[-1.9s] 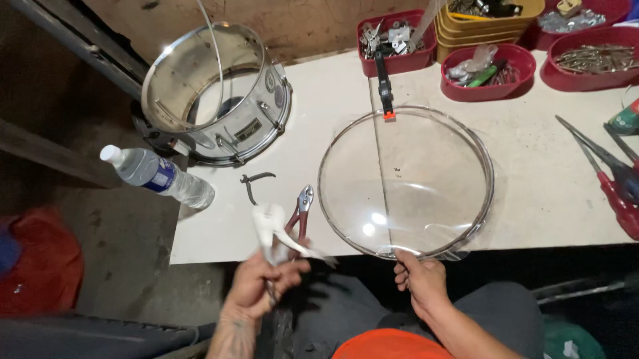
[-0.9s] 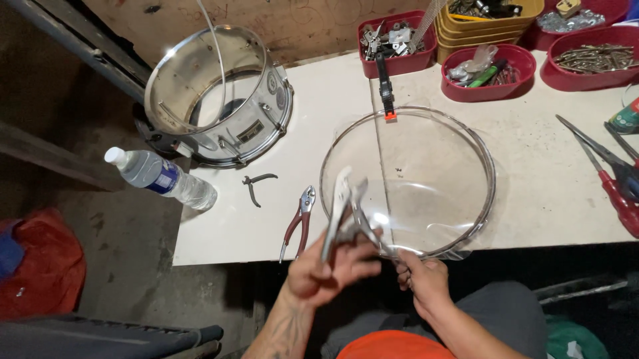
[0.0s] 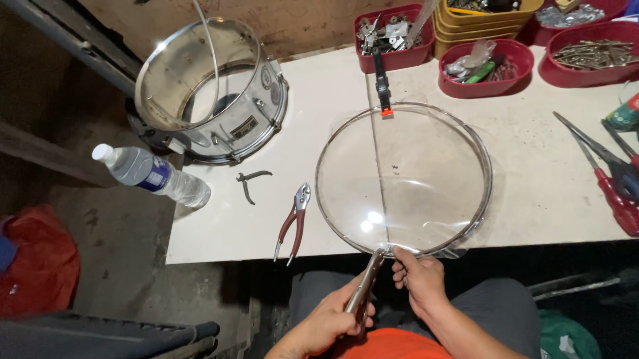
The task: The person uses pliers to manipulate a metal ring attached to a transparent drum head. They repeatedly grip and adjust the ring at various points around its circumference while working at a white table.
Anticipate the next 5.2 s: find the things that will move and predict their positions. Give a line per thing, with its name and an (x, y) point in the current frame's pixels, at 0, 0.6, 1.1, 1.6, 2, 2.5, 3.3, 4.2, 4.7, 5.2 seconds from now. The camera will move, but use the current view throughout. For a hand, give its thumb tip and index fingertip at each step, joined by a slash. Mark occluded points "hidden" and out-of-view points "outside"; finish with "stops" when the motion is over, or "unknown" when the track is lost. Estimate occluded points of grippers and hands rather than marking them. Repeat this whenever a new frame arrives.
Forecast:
silver locking pliers: (365, 285) (374, 287) (372, 289) (374, 289) (377, 289) (375, 288) (372, 282) (389, 290) stops
red-handled slip-joint pliers: (298, 213) (298, 213) (298, 213) (298, 213) (298, 213) (298, 213) (298, 213) (297, 216) (342, 273) (350, 267)
left hand: (352, 331)/(374, 269) (367, 334)/(389, 267) (362, 336)/(385, 267) (367, 332)/(388, 273) (374, 329)/(388, 300) (377, 323)/(386, 298) (380, 290)/(374, 303) (297, 240)/(284, 233) (338, 306)/(351, 287) (346, 296)/(362, 279)
right hand: (395, 248)/(395, 264) (395, 247)/(395, 264) (395, 248)/(395, 265) (396, 248)/(395, 264) (396, 248)/(396, 263) (396, 247)/(396, 263) (367, 339)/(347, 329) (370, 321)/(374, 327) (362, 313)/(371, 327) (362, 312)/(373, 325)

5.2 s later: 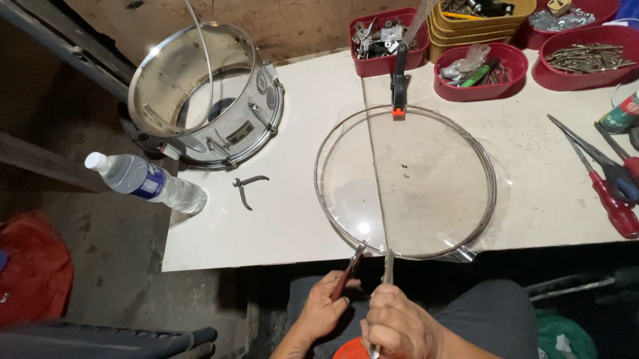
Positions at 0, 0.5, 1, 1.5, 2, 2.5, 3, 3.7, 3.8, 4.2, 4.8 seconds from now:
red-handled slip-joint pliers: (347, 273) (346, 273) (349, 276) (350, 278) (352, 280) (354, 281) (358, 282) (345, 275) (345, 275) (345, 278) (347, 281)
left hand: (344, 301)/(359, 284) (335, 306)/(347, 302) (336, 307)/(354, 290) (339, 311)/(356, 294) (339, 311)/(352, 305) (342, 313)/(356, 301) (345, 317)/(363, 297) (335, 311)/(348, 305) (335, 309)/(347, 307) (338, 303)/(354, 294) (343, 298)/(348, 291)
right hand: (361, 320)/(372, 333) (362, 320)/(371, 329) (362, 321)/(369, 327) (362, 320)/(369, 328) (362, 332)/(361, 329) (359, 327)/(363, 330) (359, 329)/(362, 330) (358, 324)/(364, 330) (357, 320)/(364, 330) (369, 331)/(386, 342) (366, 341)/(393, 355)

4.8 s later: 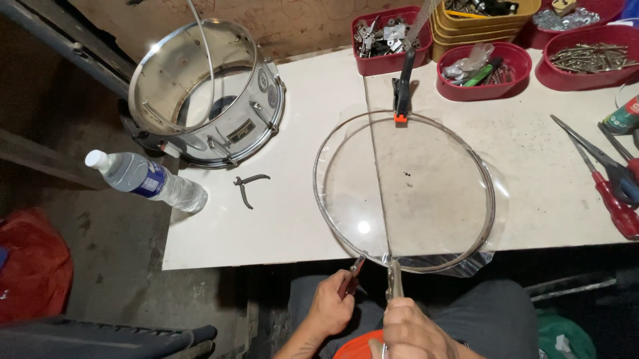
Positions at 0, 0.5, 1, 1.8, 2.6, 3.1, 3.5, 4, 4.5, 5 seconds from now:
silver locking pliers: (393, 300) (392, 300) (392, 300) (387, 297) (413, 277) (399, 293) (397, 295) (381, 296) (376, 292) (365, 290)
red-handled slip-joint pliers: (349, 279) (353, 280) (355, 281) (357, 278) (353, 272) (341, 270) (341, 270) (316, 278) (290, 208) (290, 209)
clear drum head with metal ring and clamp: (404, 190) (404, 189) (405, 190) (401, 187) (423, 188) (410, 192) (411, 192) (405, 191) (412, 187) (410, 187)
left hand: (345, 297)/(350, 290) (348, 300)/(360, 278) (350, 300)/(361, 268) (351, 298)/(360, 281) (346, 292)/(356, 277) (334, 291)/(343, 284) (340, 291)/(341, 288) (308, 299)/(312, 292) (298, 234)/(281, 210) (361, 290)/(362, 303)
right hand: (369, 340)/(396, 354) (369, 333)/(388, 349) (370, 334)/(391, 349) (382, 338)/(382, 335) (414, 284)/(408, 288) (397, 322)/(396, 320) (381, 332)/(389, 328) (359, 323)/(374, 326) (353, 323)/(363, 326) (348, 333)/(342, 307)

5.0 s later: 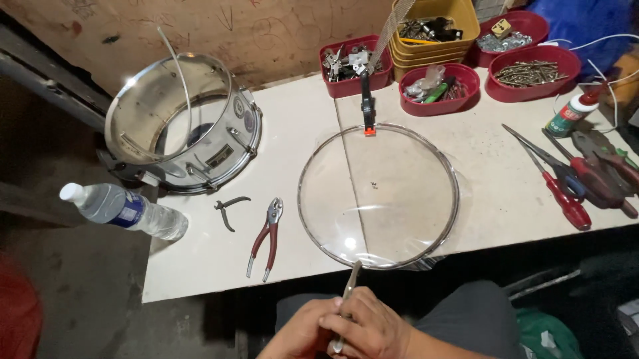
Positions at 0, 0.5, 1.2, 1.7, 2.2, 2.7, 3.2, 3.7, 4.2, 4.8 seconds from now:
silver locking pliers: (345, 299) (339, 299) (330, 287) (331, 288) (335, 292) (326, 288) (325, 287) (325, 287) (324, 287) (315, 288)
clear drum head with metal ring and clamp: (378, 196) (378, 195) (391, 191) (394, 190) (392, 189) (390, 190) (385, 190) stops
left hand: (343, 300)/(345, 313) (343, 317)/(339, 321) (327, 306)/(329, 308) (322, 309)/(335, 307) (325, 329)/(341, 312) (315, 324)/(335, 308) (313, 322)/(333, 308) (314, 321)/(329, 309) (314, 321)/(328, 310) (299, 320)/(322, 307)
right hand: (330, 343)/(323, 318) (371, 308)/(373, 308) (385, 273)/(385, 273) (386, 266)/(387, 268) (391, 255)/(394, 268) (389, 270)/(389, 266) (448, 253)/(420, 262) (416, 249)/(418, 271) (411, 253)/(412, 275) (409, 275)/(406, 250)

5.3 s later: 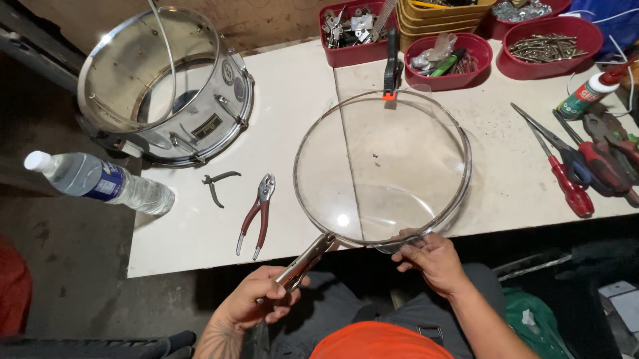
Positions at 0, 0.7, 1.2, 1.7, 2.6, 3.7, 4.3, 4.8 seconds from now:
silver locking pliers: (300, 265) (310, 271) (309, 282) (288, 229) stops
left hand: (282, 294)/(306, 285) (298, 310)/(315, 293) (301, 324)/(320, 270) (307, 255)/(277, 220) (366, 251)/(358, 267) (374, 251)/(372, 254) (369, 256)/(368, 258) (368, 250)/(362, 259)
right hand: (402, 249)/(399, 236) (404, 248)/(400, 244) (403, 248)/(400, 265) (398, 252)/(393, 260) (390, 245)/(387, 258) (428, 249)/(414, 260) (419, 235)/(417, 255) (420, 234)/(421, 251)

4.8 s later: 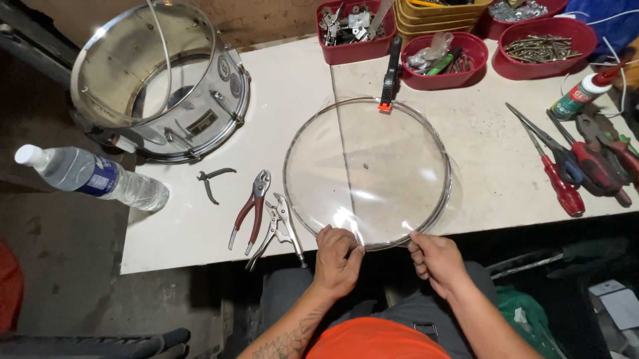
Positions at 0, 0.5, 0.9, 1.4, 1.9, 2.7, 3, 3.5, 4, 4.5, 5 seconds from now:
left hand: (360, 247)/(355, 255) (359, 251)/(354, 257) (352, 256)/(349, 254) (358, 246)/(352, 256) (368, 252)/(369, 257) (359, 248)/(357, 255) (357, 244)/(357, 255) (355, 243)/(355, 256) (359, 250)/(359, 264) stops
right hand: (413, 231)/(413, 248) (393, 256)/(395, 244) (385, 248)/(385, 248) (382, 242)/(385, 247) (382, 241)/(385, 246) (382, 238)/(384, 242) (381, 239)/(384, 243) (386, 275)/(384, 272) (368, 254)/(370, 266) (368, 249)/(377, 266) (366, 249)/(368, 265)

